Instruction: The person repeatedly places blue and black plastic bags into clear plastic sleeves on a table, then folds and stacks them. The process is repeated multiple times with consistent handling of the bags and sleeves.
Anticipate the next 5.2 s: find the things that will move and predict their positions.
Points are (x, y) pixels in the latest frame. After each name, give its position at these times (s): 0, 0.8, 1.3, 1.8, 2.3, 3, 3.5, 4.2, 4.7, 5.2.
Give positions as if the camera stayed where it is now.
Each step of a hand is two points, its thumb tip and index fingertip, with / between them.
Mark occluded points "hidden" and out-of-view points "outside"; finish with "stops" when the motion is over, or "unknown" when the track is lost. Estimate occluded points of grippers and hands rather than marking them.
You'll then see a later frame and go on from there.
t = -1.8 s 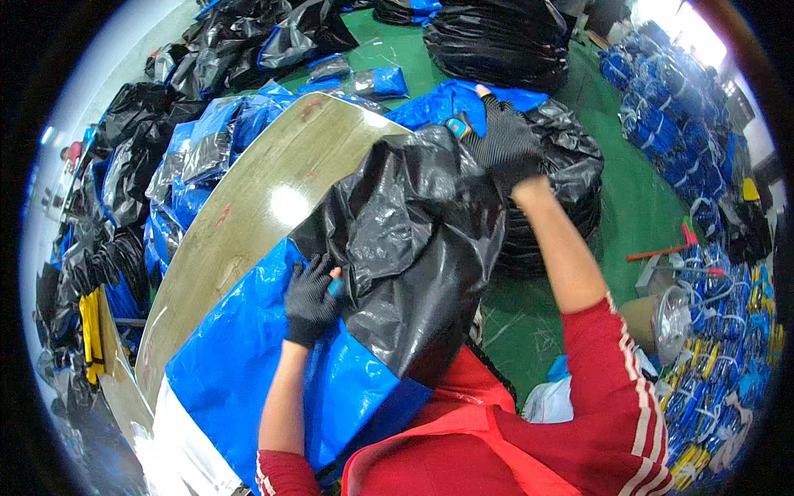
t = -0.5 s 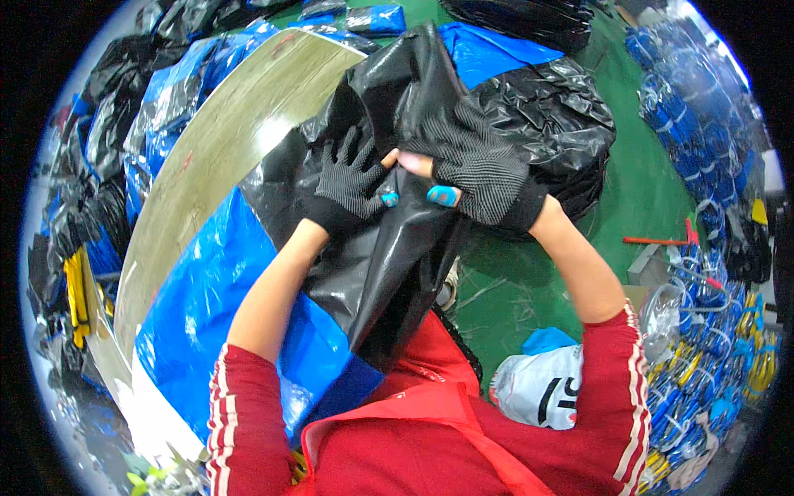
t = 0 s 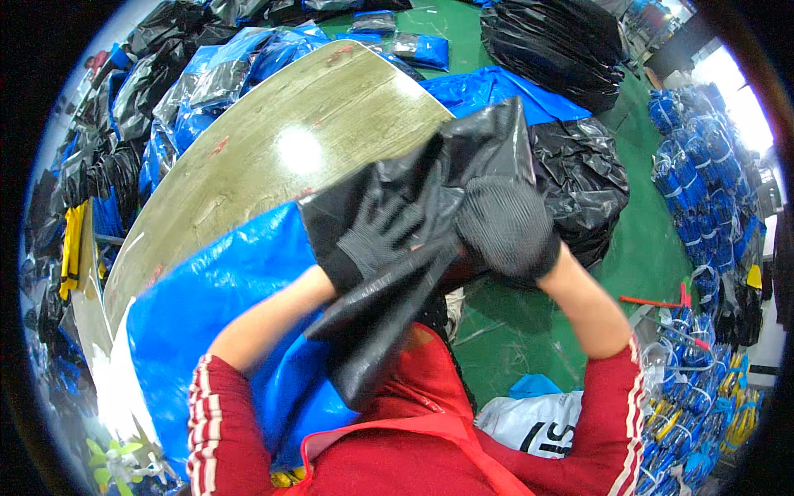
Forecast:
blue and black tarp bag: (341, 267) (309, 295) (325, 289) (324, 285) (321, 281) (331, 278) (260, 313) (291, 302) (277, 305) (343, 255)
left hand: (414, 257)/(433, 223) (190, 393)/(181, 379) (192, 358)/(190, 360) (330, 279)/(316, 236) (229, 271)/(215, 251) (420, 275)/(394, 207) (304, 329)/(294, 286) (198, 326)/(171, 316) (179, 362)/(192, 346) (375, 201)/(358, 183)
right hand: (451, 220)/(460, 203) (428, 182)/(447, 172) (443, 184)/(460, 175) (418, 182)/(425, 160) (325, 276)/(315, 232) (517, 189)/(522, 177) (298, 348)/(268, 297) (292, 300)/(284, 249) (258, 323)/(249, 288) (312, 346)/(307, 334)

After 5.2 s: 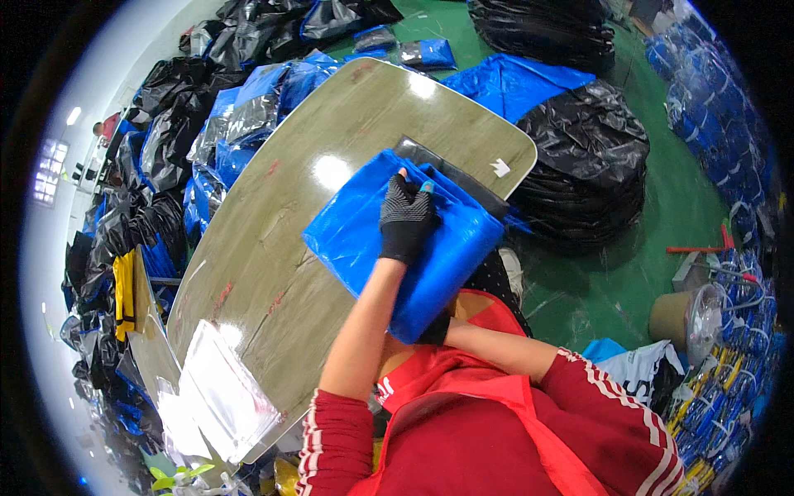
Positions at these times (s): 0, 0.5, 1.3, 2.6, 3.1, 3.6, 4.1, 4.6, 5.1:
blue and black tarp bag: (409, 236) (414, 241) (412, 293) (420, 281) (366, 372) (374, 369) (384, 365) stops
clear plastic sleeve: (226, 391) (226, 391) (226, 391) (281, 347) (261, 349) (268, 307) (296, 288) (302, 293) (322, 291)
left hand: (429, 183)/(410, 173) (417, 208)/(392, 176) (393, 343)/(374, 331) (334, 333)/(330, 331) (322, 366)/(316, 362) (333, 371)/(312, 353) (292, 352)/(294, 347) (298, 353)/(304, 344) (340, 383)/(334, 352)
right hand: (392, 324)/(386, 316) (441, 233)/(423, 203) (460, 296)/(459, 270) (454, 256)/(444, 235) (377, 271)/(378, 275) (365, 269)/(363, 270) (398, 290)/(405, 286) (405, 281)/(414, 277) (427, 350)/(428, 308)

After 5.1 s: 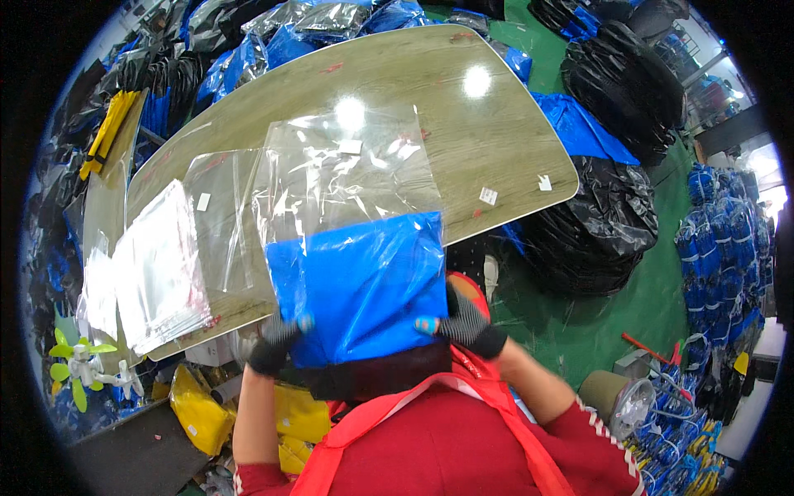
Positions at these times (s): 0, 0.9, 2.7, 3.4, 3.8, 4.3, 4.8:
blue and black tarp bag: (362, 304) (407, 303) (408, 310) (398, 308) (396, 306) (401, 279) (431, 197)
clear plastic sleeve: (350, 192) (404, 193) (414, 263) (410, 276) (396, 276) (416, 258) (518, 203)
left hand: (309, 303)/(309, 270) (352, 348)/(339, 318) (341, 325)/(346, 296) (318, 294)/(332, 275) (340, 321)/(327, 289) (362, 357)/(360, 333) (394, 276)/(373, 243)
right hand: (413, 307)/(423, 268) (465, 352)/(461, 333) (466, 311)/(463, 277) (458, 303)/(470, 262) (462, 302)/(460, 295) (459, 343)/(471, 304) (477, 260)/(507, 213)

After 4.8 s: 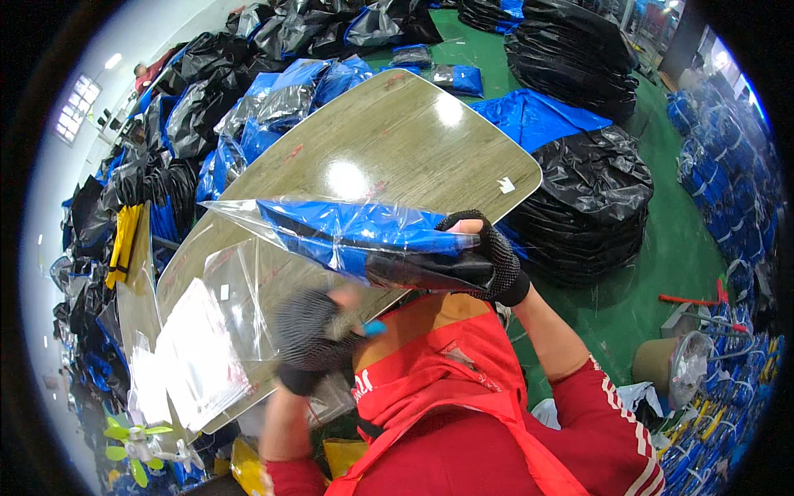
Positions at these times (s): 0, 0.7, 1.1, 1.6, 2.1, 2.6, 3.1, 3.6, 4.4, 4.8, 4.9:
blue and black tarp bag: (378, 242) (411, 179) (364, 150) (387, 188) (348, 190) (325, 139) (304, 219) (409, 308) (397, 318) stops
clear plastic sleeve: (347, 238) (386, 149) (328, 124) (386, 194) (349, 194) (324, 131) (294, 183) (402, 290) (391, 299) stops
left hand: (373, 315)/(353, 293) (323, 221)/(280, 212) (409, 273)/(408, 257) (340, 236)/(305, 169) (228, 217)/(253, 185) (197, 148)/(210, 131) (94, 198)/(119, 174) (316, 250)/(327, 252) (300, 231)/(315, 230) (289, 233)/(310, 230) (290, 231)/(313, 227)
right hand: (440, 281)/(447, 232) (517, 206)/(513, 180) (494, 182)/(477, 160) (436, 210)/(455, 101) (456, 141)/(456, 130) (432, 52)/(426, 35) outside (431, 176)/(419, 189) (322, 225)/(317, 222) (388, 83)/(386, 77) (349, 164)/(330, 157)

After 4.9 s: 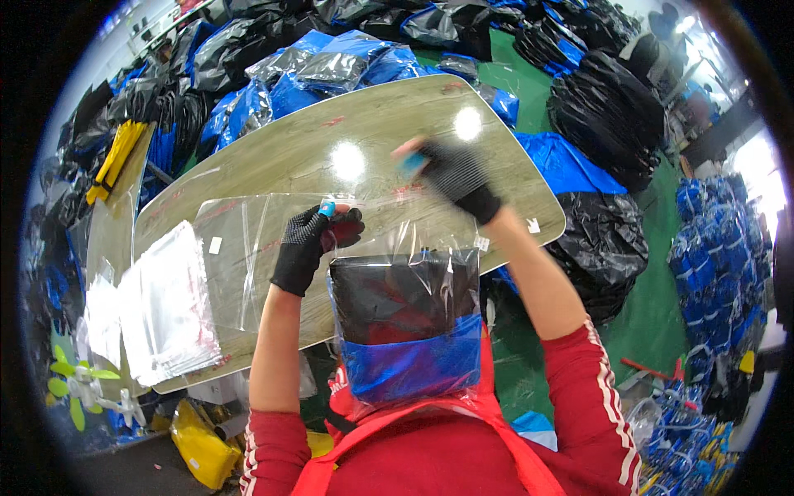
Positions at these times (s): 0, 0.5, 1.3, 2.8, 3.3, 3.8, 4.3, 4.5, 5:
clear plastic sleeve: (406, 305) (411, 311) (418, 325) hidden hidden hidden hidden hidden hidden
blue and black tarp bag: (589, 198) (589, 198) (589, 198) (655, 161) (387, 215) (379, 266) (402, 213) (400, 235) (417, 216)
left hand: (326, 207)/(349, 210) (343, 228)/(353, 225) (305, 300)/(328, 294) (380, 142)/(414, 149) (149, 253)/(142, 240) (206, 350)/(186, 326) (349, 271)/(344, 240) (346, 145)/(365, 127) (372, 63)/(369, 51)
right hand: (414, 160)/(397, 145) (394, 184)/(394, 177) (499, 283)/(487, 277) (752, 333)/(761, 303) (544, 219)/(585, 202) (554, 165)/(558, 154) (512, 78)/(518, 69) (528, 156)/(538, 156) (547, 150)/(552, 153)

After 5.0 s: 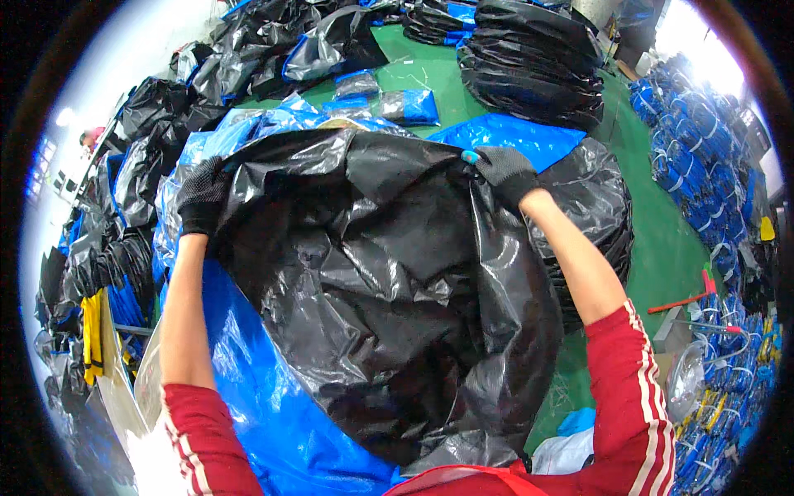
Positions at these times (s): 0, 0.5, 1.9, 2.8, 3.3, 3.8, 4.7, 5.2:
blue and black tarp bag: (360, 310) (354, 302) (370, 329) (338, 348) (334, 324) (340, 358) (328, 351) (334, 357)
left hand: (226, 176)/(218, 161) (381, 267)/(363, 231) (391, 261)/(370, 230) (312, 278)/(276, 250) (338, 316)/(310, 280) (313, 345)/(296, 320) (349, 398)/(331, 368) (243, 440)/(228, 432)
right hand: (472, 161)/(482, 158) (334, 119)/(339, 105) (454, 157)/(467, 113) (282, 163)/(294, 115) (274, 107)/(290, 86) (422, 345)/(386, 332) (420, 305)/(390, 294) (485, 339)/(456, 337)

